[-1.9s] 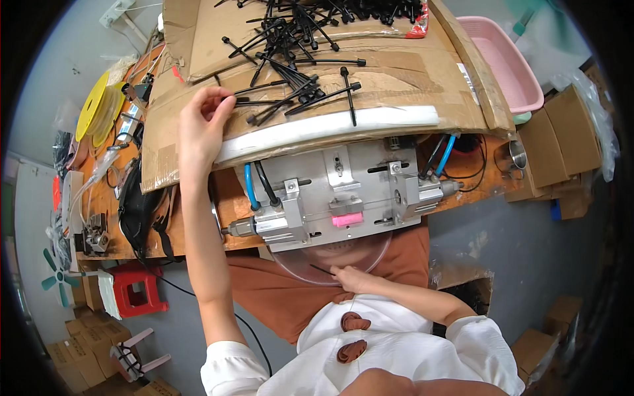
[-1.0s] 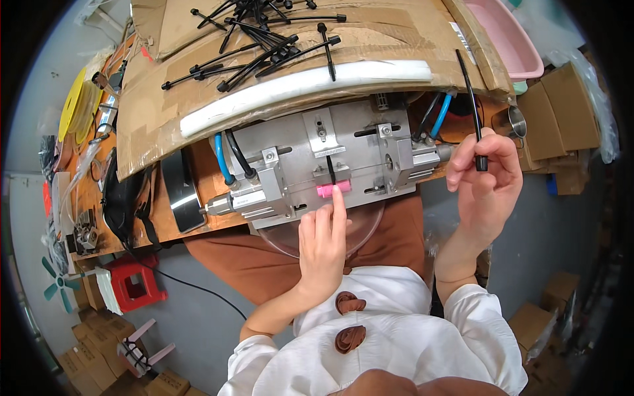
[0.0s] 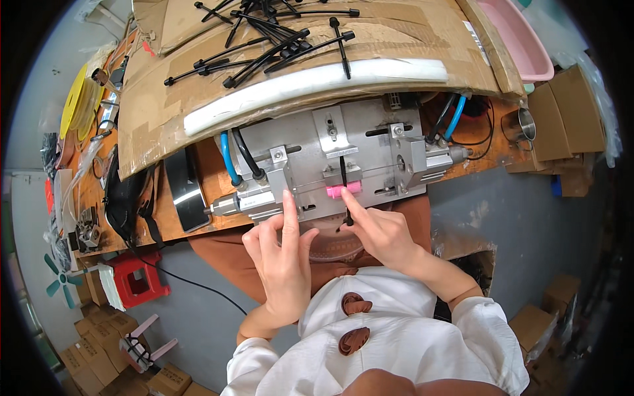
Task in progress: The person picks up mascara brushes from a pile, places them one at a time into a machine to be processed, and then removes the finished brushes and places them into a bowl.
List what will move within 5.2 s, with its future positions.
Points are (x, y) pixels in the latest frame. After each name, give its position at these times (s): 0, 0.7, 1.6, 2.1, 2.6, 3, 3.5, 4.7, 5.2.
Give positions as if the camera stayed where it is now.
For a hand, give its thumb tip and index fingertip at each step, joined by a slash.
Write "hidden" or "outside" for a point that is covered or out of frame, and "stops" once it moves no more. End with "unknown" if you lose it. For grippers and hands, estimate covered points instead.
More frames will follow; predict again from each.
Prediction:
black mascara brush: (228, 65) (215, 68) (337, 184) (343, 185) hidden hidden hidden hidden hidden
black mascara brush: hidden hidden (442, 24) (452, 118) (343, 191) (347, 193) hidden hidden hidden
black mascara brush: (196, 71) (196, 71) (196, 71) (196, 71) (194, 91) (193, 84) (311, 178) hidden hidden
black mascara brush: hidden hidden hidden hidden hidden hidden hidden (254, 77) (347, 182)
black mascara brush: (341, 48) (341, 48) (341, 48) (341, 48) (341, 48) (341, 48) (341, 48) (341, 48) (351, 128)
left hand: (310, 235)/(290, 195) (204, 74)/(209, 59) (348, 226)/(343, 194) (344, 228)/(342, 188) (160, 129)/(165, 119) (169, 125)/(168, 107) (318, 234)/(314, 193) (249, 84)/(256, 69) (347, 232)/(349, 193)
right hand: (346, 228)/(344, 189) (237, 50)/(234, 52) (503, 38)/(461, 23) (420, 189)/(431, 155) (352, 228)/(344, 194) (314, 28)/(297, 17) outside (355, 222)/(348, 188) outside

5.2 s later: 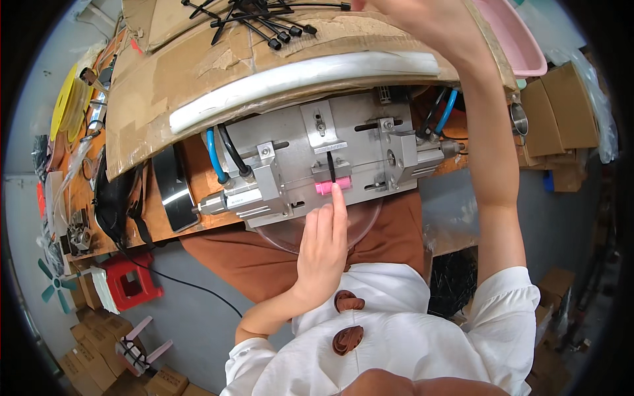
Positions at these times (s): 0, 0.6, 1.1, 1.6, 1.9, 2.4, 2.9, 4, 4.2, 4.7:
black mascara brush: (333, 178) (332, 198) hidden hidden hidden hidden hidden hidden hidden hidden
black mascara brush: (332, 120) (341, 190) (333, 192) hidden hidden hidden hidden hidden hidden hidden
black mascara brush: (317, 6) (317, 6) (317, 6) (330, 14) outside (456, 1) (475, 33) (327, 188) (335, 185) hidden
black mascara brush: hidden hidden hidden hidden (276, 55) (220, 29) (268, 95) hidden hidden hidden
black mascara brush: hidden (254, 62) (254, 62) (254, 62) (254, 62) (254, 62) (254, 62) (274, 68) (253, 112) (328, 178)
left hand: (335, 229)/(335, 189) (305, 222)/(294, 178) (289, 83)/(281, 60) (290, 53)/(260, 46) (294, 57)/(269, 51) (201, 43)/(213, 24) (250, 173)/(255, 136) (291, 68)/(262, 58) (288, 171)/(282, 147) (326, 229)/(331, 183)
right hand: outside (352, 223)/(345, 191) (373, 133)/(368, 114) (375, 8)/outside (398, 2)/outside (432, 41)/(435, 28) (456, 65)/(454, 47) (331, 226)/(327, 189) (343, 165)/(332, 122) (331, 14)/(335, 9)

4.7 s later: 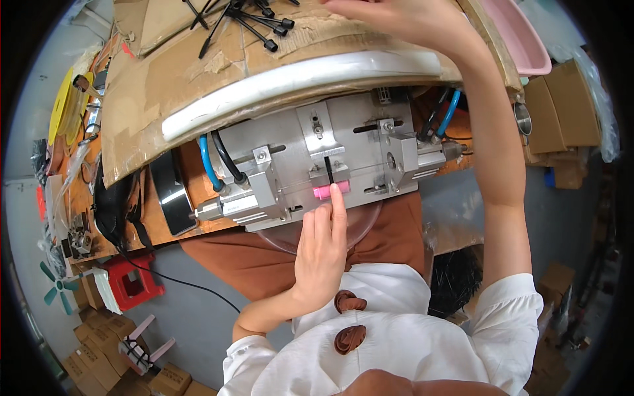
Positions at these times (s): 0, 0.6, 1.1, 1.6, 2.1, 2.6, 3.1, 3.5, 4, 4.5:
black mascara brush: (331, 178) (336, 190) hidden hidden hidden hidden hidden hidden hidden hidden
black mascara brush: hidden (306, 20) (416, 18) (369, 179) (335, 189) hidden hidden hidden hidden hidden
black mascara brush: hidden hidden (320, 182) (344, 196) hidden hidden hidden hidden hidden hidden
black mascara brush: hidden hidden (263, 36) (263, 36) (300, 86) (330, 174) (338, 206) hidden hidden hidden
left hand: (328, 230)/(333, 184) (237, 47)/(236, 38) (324, 236)/(327, 192) (327, 159)/(326, 105) (306, 163)/(310, 130) (332, 226)/(332, 180) (340, 285)/(339, 273) outside outside outside
right hand: (334, 7)/(338, 2) (328, 13)/(325, 8) (468, 15)/(445, 13) (371, 217)/(371, 183) (347, 231)/(344, 190) (377, 222)/(389, 177) (400, 226)/(414, 192) (420, 239)/(433, 214) (343, 196)/(343, 187) (327, 207)/(318, 196)

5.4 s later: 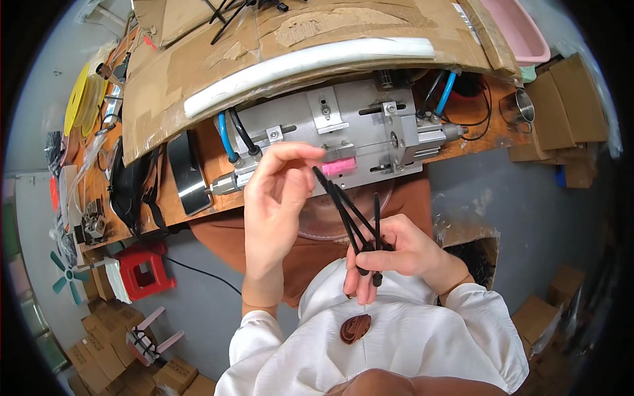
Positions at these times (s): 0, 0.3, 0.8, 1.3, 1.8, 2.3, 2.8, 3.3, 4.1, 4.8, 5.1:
black mascara brush: hidden hidden hidden hidden hidden hidden hidden hidden (198, 84) (194, 91) (280, 136)
black mascara brush: hidden hidden hidden hidden hidden hidden hidden hidden (307, 15) (276, 16) outside
left hand: (300, 165)/(311, 146) (321, 183)/(324, 168) (322, 178)/(336, 159) (341, 190)/(342, 153) (318, 170)/(327, 137) (316, 167)/(322, 117) (348, 248)/(359, 238) (363, 236)/(366, 221) (176, 89)/(176, 81) (178, 122)/(185, 103) (294, 196)/(286, 146)
right hand: (358, 259)/(350, 267) (354, 262)/(337, 263) (356, 267)/(337, 269) (352, 259)/(332, 261) (349, 267)/(328, 266) (350, 268)/(330, 268) (372, 221)/(364, 204) outside (333, 17)/(327, 8) (300, 8)/outside outside

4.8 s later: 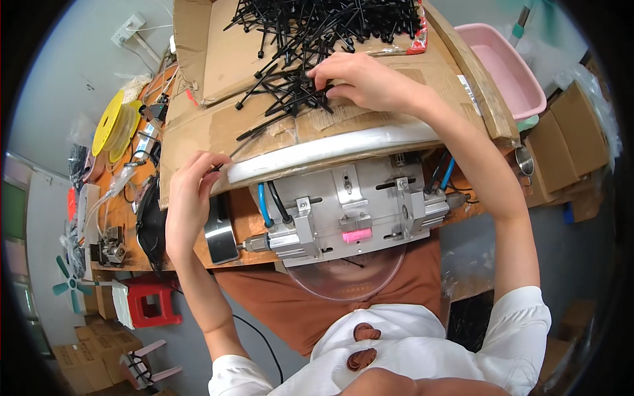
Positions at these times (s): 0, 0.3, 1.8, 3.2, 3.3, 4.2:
black mascara brush: (234, 152) (308, 203) hidden hidden hidden hidden
black mascara brush: (309, 93) (395, 63) (357, 232) hidden hidden hidden
black mascara brush: hidden hidden hidden hidden (271, 125) (258, 130)
left hand: (217, 178)/(226, 162) (316, 255)/(315, 214) (239, 154)/(239, 113) (287, 125)/(269, 123) (286, 133)/(270, 130) (262, 166)/(256, 155)
right hand: (329, 86)/(322, 77) (410, 66)/(398, 61) (381, 172)/(387, 142) (311, 23)/(313, 20) outside (339, 106)/(347, 99)

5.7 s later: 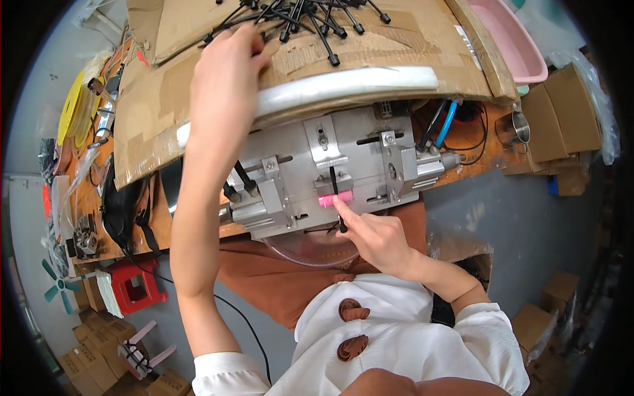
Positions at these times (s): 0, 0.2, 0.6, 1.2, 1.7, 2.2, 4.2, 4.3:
black mascara brush: hidden (220, 66) (249, 117) (337, 190) hidden hidden hidden hidden
black mascara brush: (323, 38) (323, 38) (332, 23) (459, 112) (338, 195) (341, 199) hidden hidden
black mascara brush: hidden hidden (225, 61) (225, 61) (235, 77) (221, 97) hidden hidden
left hand: (259, 56)/(248, 48) (198, 99)/(199, 87) (263, 188)/(262, 148) (336, 239)/(339, 196) (244, 72)/(243, 55) (244, 153)/(247, 135) (335, 239)/(338, 195) (330, 217)/(343, 173)
right hand: (342, 234)/(335, 197) (350, 227)/(344, 186) (337, 28)/(333, 18) (418, 179)/(430, 149) (346, 233)/(338, 198) (339, 28)/(336, 10) (332, 12)/(329, 4) (358, 1)/outside

